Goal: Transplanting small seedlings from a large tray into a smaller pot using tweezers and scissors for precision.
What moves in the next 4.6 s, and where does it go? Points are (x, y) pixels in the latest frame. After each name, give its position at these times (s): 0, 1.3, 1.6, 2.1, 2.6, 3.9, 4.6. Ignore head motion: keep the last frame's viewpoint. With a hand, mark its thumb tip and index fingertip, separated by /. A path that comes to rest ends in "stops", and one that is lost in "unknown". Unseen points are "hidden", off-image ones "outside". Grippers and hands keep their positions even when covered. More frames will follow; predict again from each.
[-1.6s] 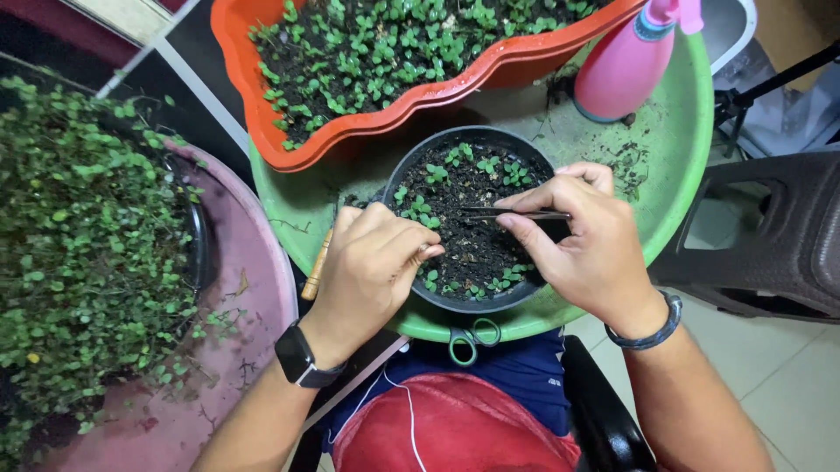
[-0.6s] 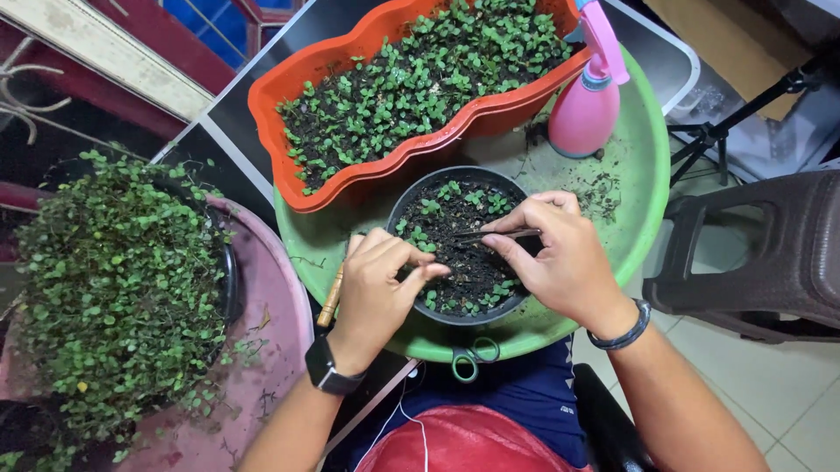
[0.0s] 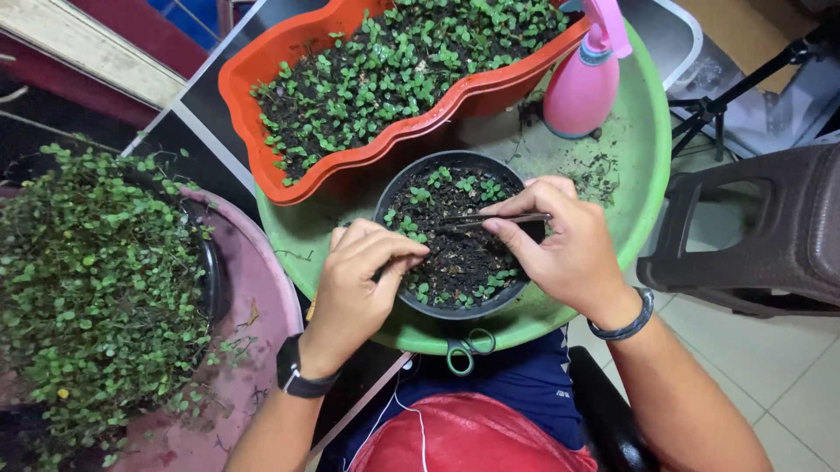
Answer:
metal tweezers: (493, 220) (492, 220) (520, 212) (563, 283) (566, 288) hidden hidden
green-handled scissors: (466, 340) (466, 340) (466, 340) (466, 340) (466, 340) (498, 327) (417, 352)
left hand: (420, 254)/(429, 252) (430, 262)/(423, 250) (438, 280)/(400, 212) (364, 263)/(359, 264) (313, 328)/(311, 326) (163, 435)/(155, 406) (177, 436)/(140, 433)
right hand: (488, 221)/(501, 219) (484, 225)/(495, 220) (511, 214)/(518, 205) (572, 299)/(583, 288) (526, 339)/(538, 324) (533, 335)/(515, 332) (428, 386)/(413, 359)

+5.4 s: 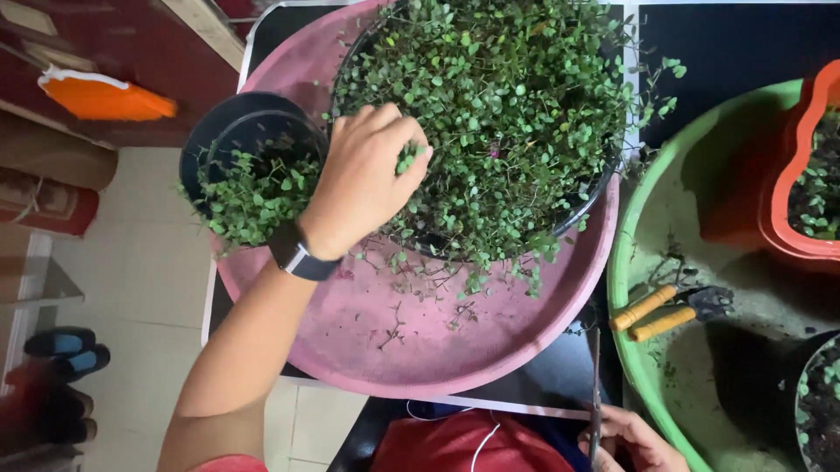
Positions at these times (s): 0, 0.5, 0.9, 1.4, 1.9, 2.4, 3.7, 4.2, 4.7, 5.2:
green-handled scissors: (595, 409) (591, 404) (588, 402) (586, 379) (478, 212) (460, 157) (597, 258) (680, 440) (703, 452) outside
small leafy cutting: (408, 156) (412, 122) (379, 116) (357, 92) (312, 54) (336, 53) (338, 94) (633, 285) (730, 376) outside
left hand: (430, 156)/(421, 155) (434, 133)/(434, 141) (375, 88)/(376, 115) (372, 98)/(388, 92) (340, 75)/(352, 85) (358, 65)/(311, 105) (366, 113)/(386, 120) (646, 299)/(630, 301) (748, 392)/(733, 391) outside
right hand: (590, 442)/(589, 406) (584, 437)/(585, 400) (581, 436)/(583, 401) (576, 416)/(583, 384) (507, 274)/(522, 206) (493, 209)/(502, 140) (608, 300)/(624, 249) outside/(692, 458) outside/(704, 467) outside

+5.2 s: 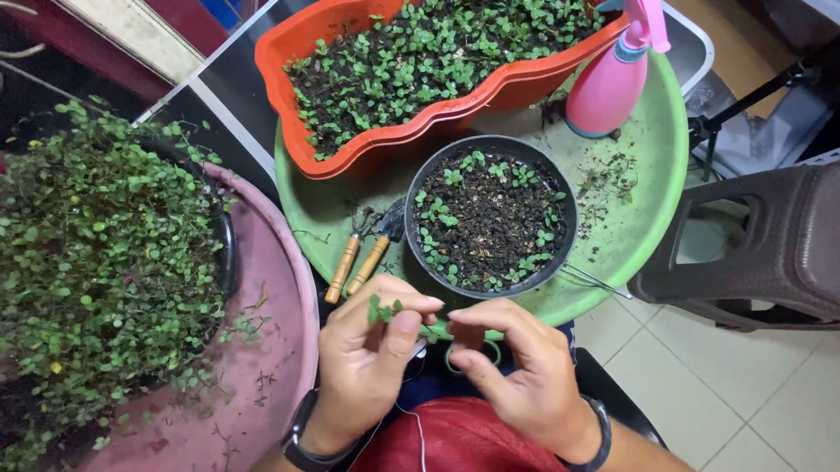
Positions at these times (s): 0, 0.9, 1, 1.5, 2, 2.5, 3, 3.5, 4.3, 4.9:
metal tweezers: (595, 281) (595, 281) (595, 281) (595, 281) (599, 269) (664, 270) (580, 317) (587, 298) (604, 276) (590, 274)
small leafy cutting: (404, 319) (436, 306) (434, 306) (401, 281) (406, 286) (421, 277) (438, 302) (477, 286) (512, 261) (526, 276)
left hand: (411, 309)/(438, 307) (457, 316)/(452, 285) (457, 315)/(450, 283) (426, 288)/(414, 256) (427, 292)/(417, 260) (440, 296)/(399, 238) (459, 308)/(420, 261) (472, 306)/(429, 266) (479, 300)/(479, 299) (478, 295)/(476, 299)
right hand: (453, 353)/(454, 323) (469, 325)/(469, 326) (473, 326)/(471, 317) (601, 308)/(624, 281) (611, 276)/(609, 270) (657, 264)/(658, 266) (573, 328)/(588, 312) (591, 299)/(598, 296) (623, 281)/(626, 275) (619, 274)/(621, 269)

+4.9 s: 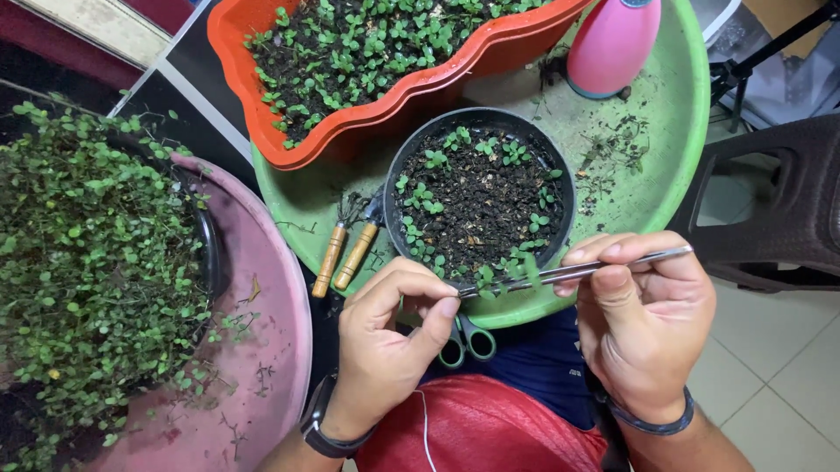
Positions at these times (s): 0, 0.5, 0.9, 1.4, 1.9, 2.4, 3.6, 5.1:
metal tweezers: (577, 271) (572, 253) (565, 236) (539, 219) (520, 208) (502, 206) hidden (475, 164)
small leafy cutting: (505, 275) (511, 241) (514, 233) (467, 222) (444, 218) (428, 218) (426, 231) (421, 227)
thin wooden stick: hidden hidden hidden hidden (409, 235) (386, 243) (381, 248) (386, 226)
left hand: (454, 297)/(452, 301) (525, 375)/(495, 412) unknown
right hand: (608, 273)/(613, 264) (623, 250)/(640, 245) (620, 244)/(639, 237) (554, 232)/(565, 231) (520, 234)/(532, 231) (498, 235)/(504, 226) (466, 219)/(462, 225) (499, 220)/(495, 215)

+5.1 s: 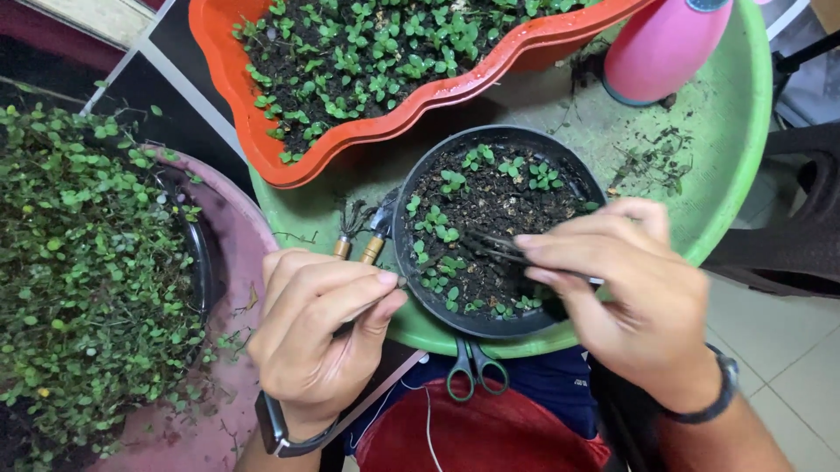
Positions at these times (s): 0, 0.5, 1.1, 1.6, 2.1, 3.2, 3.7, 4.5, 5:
metal tweezers: (528, 257) (500, 288) (555, 301) (562, 285) (652, 289) (590, 231) (631, 324) (563, 190) (593, 231)
small round dark pot of seedlings: (500, 232) (500, 232) (500, 232) (500, 232) (500, 232) (497, 236) (507, 251) (504, 253) (501, 247)
thin wooden stick: (402, 281) (402, 277) (415, 276) (401, 282) (404, 287) (379, 251) (371, 169) (367, 250) (381, 195)
left hand: (398, 295)/(388, 282) (395, 293)/(383, 281) (410, 289)/(401, 280) (396, 293)/(384, 287) (384, 310)/(372, 298) (345, 232)/(358, 237) (391, 186)/(398, 179) (377, 261)/(413, 245) (391, 215)/(423, 208)
right hand: (529, 265)/(526, 260) (502, 304)/(506, 295) (558, 301)/(561, 311) (567, 293)/(573, 298) (685, 296)/(697, 295) (657, 209)/(633, 221) (691, 333)/(675, 323) (640, 114)/(611, 134) (699, 196)/(663, 198)

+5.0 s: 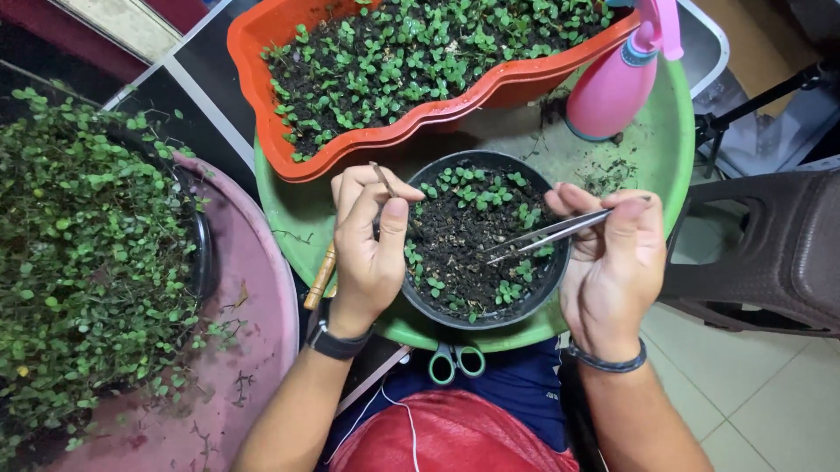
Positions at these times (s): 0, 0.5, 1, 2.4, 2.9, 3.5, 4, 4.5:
metal tweezers: (558, 231) (582, 238) (574, 237) (569, 242) (568, 243) (578, 240) (610, 233) (616, 229)
thin wooden stick: (386, 184) (408, 169) (440, 165) (450, 160) (452, 171) (449, 184) (436, 185) (437, 184)
left hand: (394, 198)/(419, 200) (425, 176)/(440, 175) (448, 168)/(460, 178) (447, 172)/(461, 180) (462, 183)/(456, 185) (461, 191)/(435, 195) (452, 192)/(422, 199) (455, 197)/(434, 185)
right hand: (636, 200)/(611, 205) (665, 218)/(636, 218) (652, 216)/(627, 217) (640, 220)/(617, 221) (639, 220)/(616, 222) (644, 227)/(621, 230) (659, 236)/(665, 233) (671, 218)/(662, 223)

